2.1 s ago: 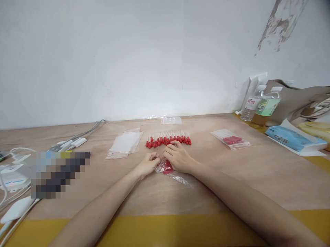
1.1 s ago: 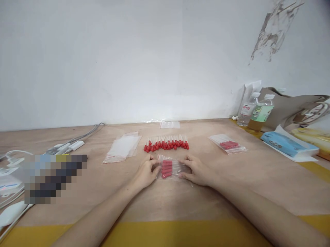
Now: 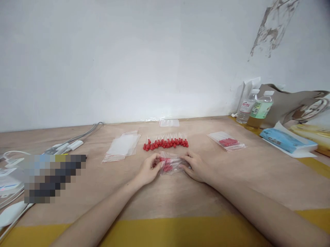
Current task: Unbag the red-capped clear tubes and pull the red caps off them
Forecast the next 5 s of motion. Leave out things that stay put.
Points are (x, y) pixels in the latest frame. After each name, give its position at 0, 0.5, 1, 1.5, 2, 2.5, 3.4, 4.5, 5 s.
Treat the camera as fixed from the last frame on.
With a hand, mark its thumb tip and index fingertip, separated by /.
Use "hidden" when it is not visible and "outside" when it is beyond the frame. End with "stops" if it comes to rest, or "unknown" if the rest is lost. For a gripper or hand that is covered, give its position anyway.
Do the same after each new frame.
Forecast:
red-capped clear tube: (166, 160) (161, 161) (145, 135) (147, 145) hidden hidden hidden hidden hidden
red-capped clear tube: hidden hidden hidden hidden (168, 162) (166, 163) (153, 140) hidden hidden
red-capped clear tube: hidden hidden hidden hidden hidden hidden (173, 161) (158, 157) hidden
left hand: (165, 162)/(165, 161) (157, 159)/(156, 157) (145, 137)/(145, 135) (154, 149)/(156, 147) (166, 170)/(169, 159) (166, 165)/(170, 162) (154, 141)/(156, 139) (154, 155)/(155, 154) (167, 169)/(166, 166)

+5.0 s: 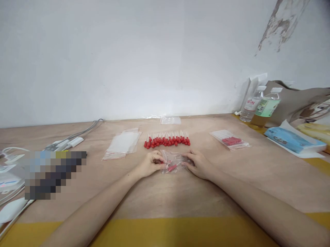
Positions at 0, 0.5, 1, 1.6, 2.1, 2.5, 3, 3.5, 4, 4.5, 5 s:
clear zip bag: (173, 163) (174, 161) (173, 161) (173, 161) (175, 165) (175, 167) (133, 133) (121, 140) (120, 143) stops
clear zip bag: (229, 139) (229, 139) (229, 139) (229, 139) (229, 139) (229, 139) (225, 127) (168, 164) (169, 164) (170, 164) (174, 166)
red-capped clear tube: (176, 165) (172, 162) (125, 130) (145, 137) hidden hidden hidden hidden hidden hidden hidden
left hand: (168, 167)/(167, 164) (168, 167)/(167, 165) (122, 134)/(119, 133) (148, 136)/(147, 137) (167, 170)/(174, 158) (163, 167)/(165, 156) (134, 141)/(132, 140) (136, 137)/(136, 138) (151, 135)/(150, 136) (151, 135)/(149, 137) (170, 177)/(178, 162)
right hand: (184, 163)/(181, 157) (183, 164)/(181, 157) (184, 164)/(181, 157) (183, 164)/(181, 157) (183, 170)/(176, 159) (201, 149)/(200, 143) (228, 134)/(224, 131) (178, 172)/(170, 171) (179, 174)/(171, 172) (179, 175)/(171, 173) (186, 157)/(189, 157)

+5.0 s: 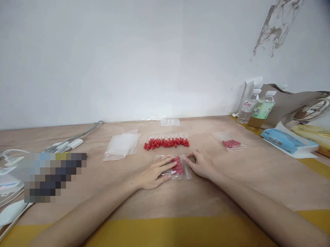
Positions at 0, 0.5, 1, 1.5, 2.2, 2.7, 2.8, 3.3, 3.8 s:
clear zip bag: (174, 167) (169, 170) (171, 169) (169, 172) (170, 175) (169, 178) (169, 178) (173, 167) (172, 164)
left hand: (170, 177)/(177, 163) (169, 181)/(174, 166) (169, 180)/(174, 165) (176, 163)/(183, 159) (178, 163)/(180, 164) (178, 164)/(179, 167) (178, 163)/(178, 167) (173, 175)/(173, 157) (168, 172)/(170, 156)
right hand: (185, 158)/(188, 158) (179, 167)/(179, 165) (184, 164)/(185, 160) (180, 165)/(180, 157) (181, 162)/(180, 162) (178, 162)/(181, 165) (180, 161)/(182, 163) (183, 165)/(181, 165) (181, 172)/(175, 155)

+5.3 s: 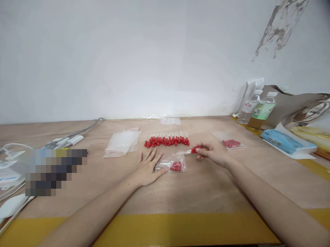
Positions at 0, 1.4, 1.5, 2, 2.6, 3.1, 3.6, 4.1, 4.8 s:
bunch of red-capped clear tubes: (191, 151) (191, 139) (191, 139) (191, 138) (191, 138) (191, 138) (191, 138) hidden hidden
bunch of red-capped clear tubes: (171, 166) (171, 166) (171, 166) (171, 166) (174, 162) (178, 161) (187, 154) (201, 135) (189, 135)
left hand: (166, 170)/(163, 152) (166, 170)/(168, 154) (166, 168)/(168, 154) (166, 168)/(170, 157) (168, 165)/(170, 154) unknown
right hand: (197, 149)/(195, 147) (193, 138)/(192, 136) (195, 138)/(194, 136) (183, 160)/(181, 161) (177, 167)/(175, 162) (179, 167)/(174, 160) (191, 154)/(190, 152) (204, 136)/(202, 134) (191, 134)/(187, 132)

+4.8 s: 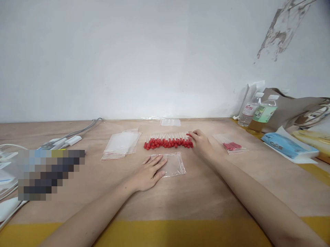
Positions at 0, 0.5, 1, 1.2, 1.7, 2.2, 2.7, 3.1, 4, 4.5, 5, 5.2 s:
clear zip bag: (171, 165) (171, 165) (171, 165) (171, 165) (166, 166) (160, 157) (123, 142) stops
clear zip bag: (230, 143) (230, 143) (230, 143) (230, 143) (230, 143) (229, 143) (166, 168) (176, 173) (167, 181) stops
right hand: (191, 136)/(187, 134) (189, 141)/(187, 141) (192, 141)/(194, 135) (185, 156)/(181, 150) (207, 144)/(207, 143) (228, 143)/(225, 144) (177, 173)/(167, 170) (187, 157)/(189, 160) (173, 172)/(178, 176) (172, 173)/(177, 177) (176, 172)/(177, 176) (175, 172)/(178, 176)

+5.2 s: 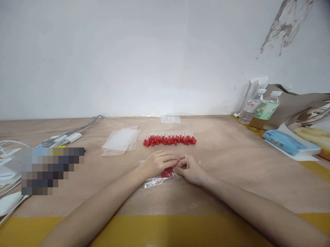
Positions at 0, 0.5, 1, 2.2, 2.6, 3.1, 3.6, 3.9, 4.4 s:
clear zip bag: (162, 176) (161, 176) (162, 176) (167, 171) (167, 166) (168, 166) (170, 165) (169, 164) (167, 163)
bunch of red-capped clear tubes: hidden hidden hidden hidden hidden (169, 161) (179, 157) (202, 133) (195, 136)
left hand: (175, 166)/(179, 164) (173, 167)/(174, 165) (170, 162)/(173, 164) (161, 173)/(166, 157) (166, 170)/(169, 153) (165, 171)/(167, 155) stops
right hand: (174, 169)/(177, 172) (172, 167)/(178, 172) (178, 165)/(176, 167) (178, 164)/(174, 165) (176, 163)/(174, 160) (175, 161)/(172, 160) (186, 153)/(183, 153) (208, 133)/(203, 132) (197, 140)/(194, 137)

